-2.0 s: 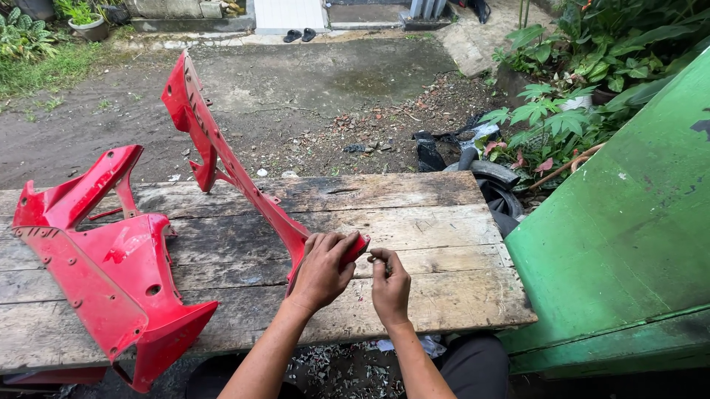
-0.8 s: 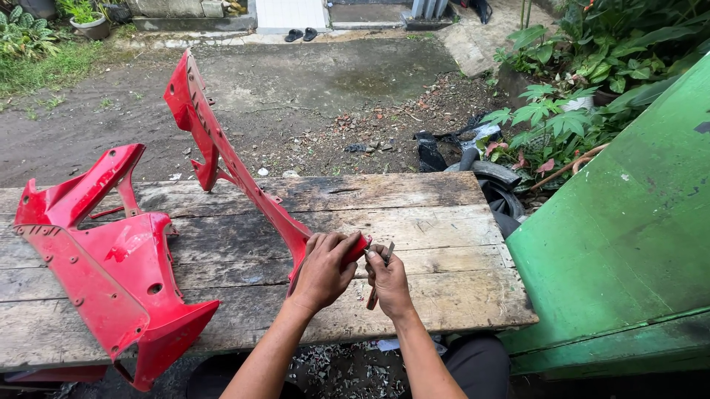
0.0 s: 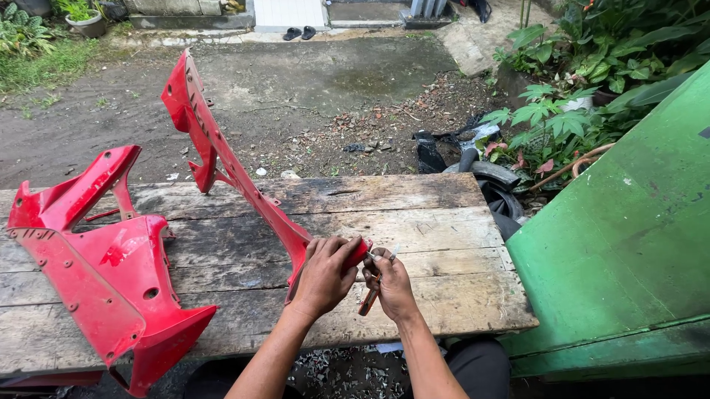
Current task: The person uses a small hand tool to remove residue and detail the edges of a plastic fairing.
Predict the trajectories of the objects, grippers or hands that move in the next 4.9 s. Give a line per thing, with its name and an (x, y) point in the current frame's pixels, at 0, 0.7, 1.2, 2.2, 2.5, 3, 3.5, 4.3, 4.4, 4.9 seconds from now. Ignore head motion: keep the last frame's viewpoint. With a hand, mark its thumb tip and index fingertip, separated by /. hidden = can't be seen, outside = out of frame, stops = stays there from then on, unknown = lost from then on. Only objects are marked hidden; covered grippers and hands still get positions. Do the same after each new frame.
orange utility knife: (376, 286) (391, 285) (387, 267) (382, 261) (383, 265) (373, 275) (377, 274) (382, 279) (382, 280) (370, 272)
right hand: (376, 257)/(372, 255) (380, 269)/(386, 259) (373, 257)/(372, 252) (368, 258)/(367, 257) (375, 263)/(368, 259) (362, 274)/(364, 269) stops

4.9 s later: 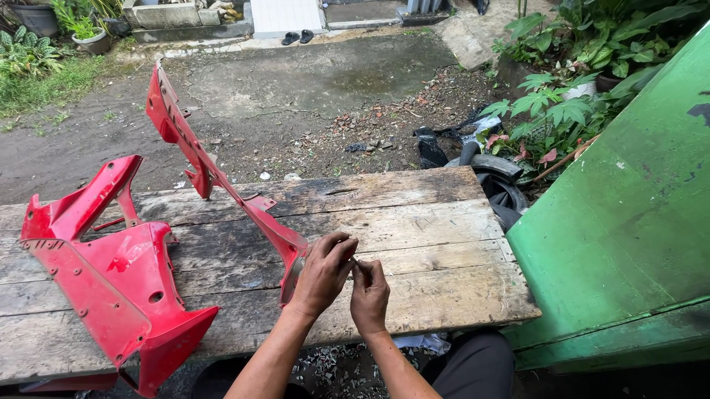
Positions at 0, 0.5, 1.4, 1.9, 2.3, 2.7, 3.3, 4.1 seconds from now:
orange utility knife: (364, 270) (367, 272) (367, 272) (375, 275) (367, 268) (365, 269) (386, 270) (375, 255)
right hand: (354, 268)/(355, 270) (354, 269)/(358, 266) (355, 271)/(359, 267) (358, 267)/(360, 265) (357, 267)/(357, 271) (355, 268)/(355, 269) (357, 262)/(359, 253) (366, 255)/(361, 254)

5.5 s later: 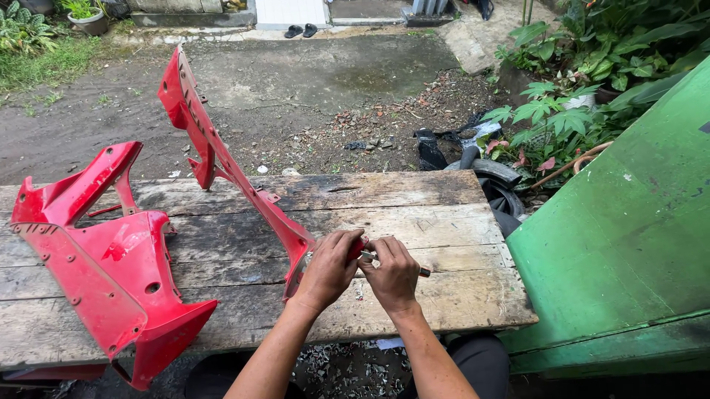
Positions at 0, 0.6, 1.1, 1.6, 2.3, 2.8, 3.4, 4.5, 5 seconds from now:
long red plastic fairing panel: (233, 170) (234, 169) (231, 168) (237, 169) (263, 204) (312, 196) (320, 192) (325, 186) (331, 196)
orange utility knife: (397, 264) (394, 249) (387, 256) (386, 253) (366, 258) (376, 259) (389, 260) (370, 277) (372, 268)
left hand: (355, 266)/(363, 232) (359, 264)/(364, 236) (354, 261)/(358, 228) (348, 279)/(352, 234) (347, 243)/(313, 214) (348, 254)/(314, 231) (346, 265)/(344, 254) (349, 258)/(345, 253) (335, 258)/(339, 243)
right hand: (369, 252)/(367, 251) (378, 245)/(375, 246) (375, 257)/(380, 250) (372, 243)/(376, 234) (338, 258)/(348, 230) (352, 248)/(355, 233) (368, 251)/(355, 243) (357, 251)/(392, 218) (355, 264)/(387, 231)

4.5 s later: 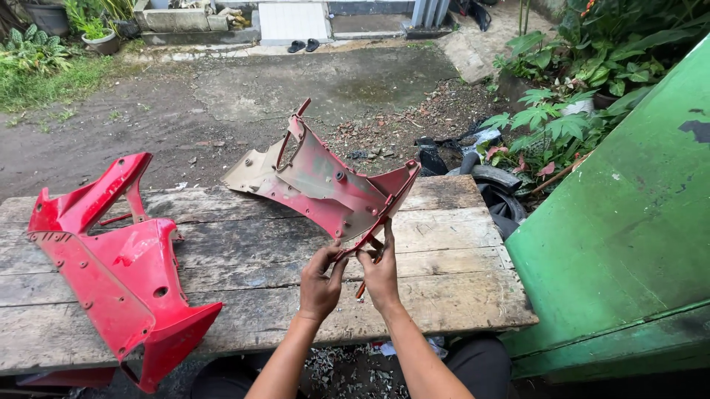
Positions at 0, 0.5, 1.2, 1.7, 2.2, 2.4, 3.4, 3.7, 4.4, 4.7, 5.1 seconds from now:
long red plastic fairing panel: (324, 188) (330, 197) (321, 207) (314, 197) stops
orange utility knife: (368, 277) (371, 268) (359, 270) (351, 272) (357, 264) (360, 261) (392, 245) (393, 247) (393, 256) (391, 260) (395, 254)
left hand: (348, 258)/(344, 253) (334, 258)/(338, 243) (333, 260)/(314, 220) (342, 271)/(329, 218) (339, 262)/(320, 224) (346, 263)/(331, 224) (352, 262)/(350, 223) (354, 263)/(351, 223) stops
right hand: (356, 251)/(389, 218) (354, 264)/(385, 232) (343, 261)/(346, 258) (341, 281)/(331, 277) (352, 259)/(345, 250) (355, 263)/(356, 257) (358, 253)/(354, 253) (361, 252)/(358, 253) (363, 255)/(359, 254) stops

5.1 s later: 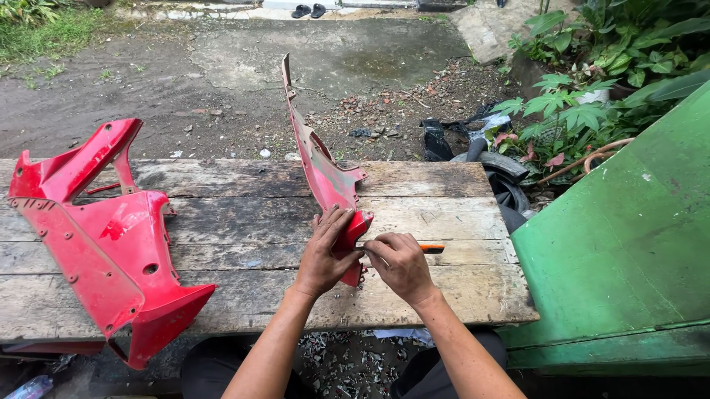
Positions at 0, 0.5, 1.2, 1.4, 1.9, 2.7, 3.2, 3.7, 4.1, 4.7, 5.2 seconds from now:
orange utility knife: (402, 248) (391, 258) (394, 252) (381, 253) (397, 260) (402, 255) (406, 243) (405, 249) (403, 252) (405, 254) (389, 254)

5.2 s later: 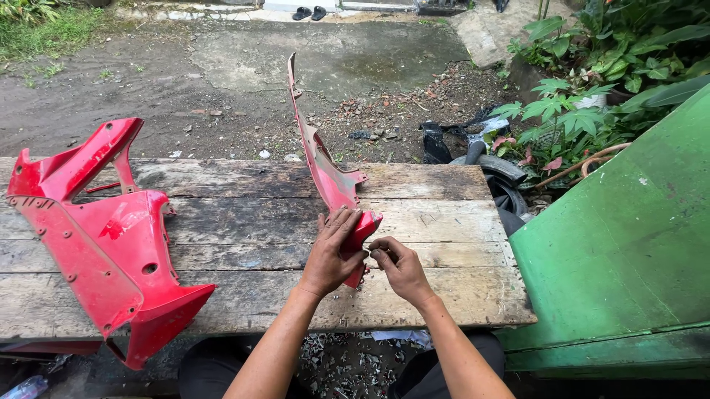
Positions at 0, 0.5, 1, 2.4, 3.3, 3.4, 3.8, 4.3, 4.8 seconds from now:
orange utility knife: (388, 255) (397, 262) (398, 257) (403, 259) (404, 260) (405, 259) (388, 256) (401, 263) (401, 261)

